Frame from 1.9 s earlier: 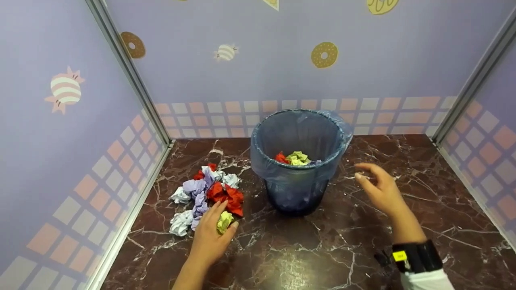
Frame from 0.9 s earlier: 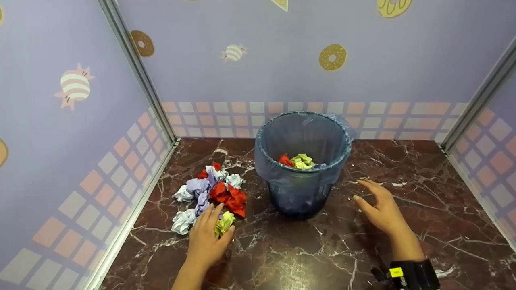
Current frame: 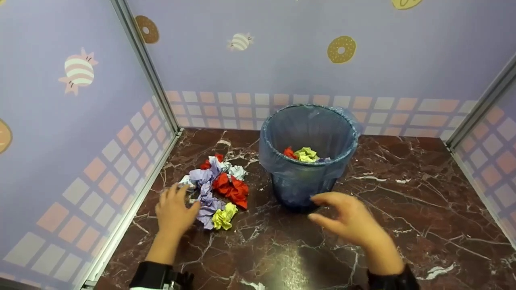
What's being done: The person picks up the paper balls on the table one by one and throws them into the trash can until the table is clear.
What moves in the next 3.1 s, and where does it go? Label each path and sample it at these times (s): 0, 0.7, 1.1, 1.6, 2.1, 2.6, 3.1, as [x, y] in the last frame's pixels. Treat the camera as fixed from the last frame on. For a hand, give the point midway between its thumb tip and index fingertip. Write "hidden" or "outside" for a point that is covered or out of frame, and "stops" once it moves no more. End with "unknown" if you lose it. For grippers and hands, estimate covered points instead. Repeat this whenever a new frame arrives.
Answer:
pale blue crumpled paper ball: hidden [181, 204] [180, 205] [176, 204] [171, 197] [181, 145] [248, 107]
left hand: [192, 188] [183, 197] [181, 202] [177, 201] [175, 193] [187, 144] [244, 108]
right hand: [309, 205] [253, 222] [254, 224] [257, 221] [276, 214] [339, 183] [383, 170]

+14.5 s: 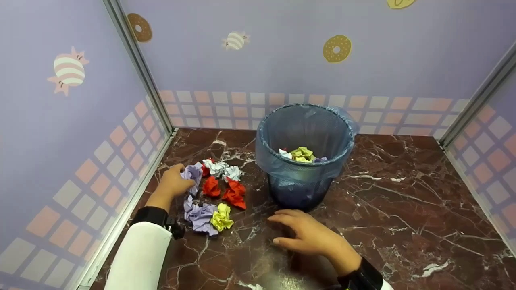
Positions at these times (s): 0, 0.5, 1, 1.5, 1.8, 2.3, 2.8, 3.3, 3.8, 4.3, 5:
purple crumpled paper ball: [192, 175] [190, 164] [191, 146] [221, 116] [256, 105] [290, 105] [307, 122] [299, 150] stops
left hand: [187, 175] [183, 162] [186, 142] [219, 120] [253, 109] [284, 109] [299, 122] [310, 124] [298, 109] [246, 105] [202, 152]
right hand: [269, 226] [279, 223] [305, 211] [346, 193] [367, 190] [385, 193] [386, 198] [384, 200] [381, 197] [363, 196] [328, 212]

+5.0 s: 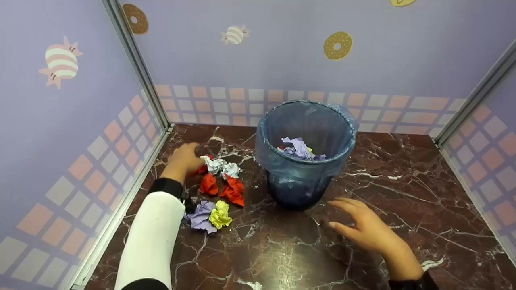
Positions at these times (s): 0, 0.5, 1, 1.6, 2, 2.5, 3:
red crumpled paper ball: [202, 167] [202, 166] [194, 168] [186, 166] [186, 150] [216, 118] [270, 95]
left hand: [200, 148] [199, 164] [192, 170] [185, 168] [185, 151] [217, 121] [261, 99]
right hand: [327, 210] [324, 217] [310, 222] [301, 220] [303, 214] [326, 198] [376, 180]

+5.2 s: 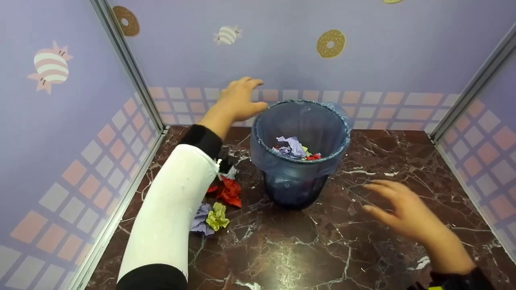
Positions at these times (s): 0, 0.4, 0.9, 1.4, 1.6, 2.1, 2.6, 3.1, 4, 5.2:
pale blue crumpled paper ball: hidden [213, 167] [216, 168] [218, 169] [218, 171] [213, 175] [207, 170] [204, 164] [196, 145] [310, 108]

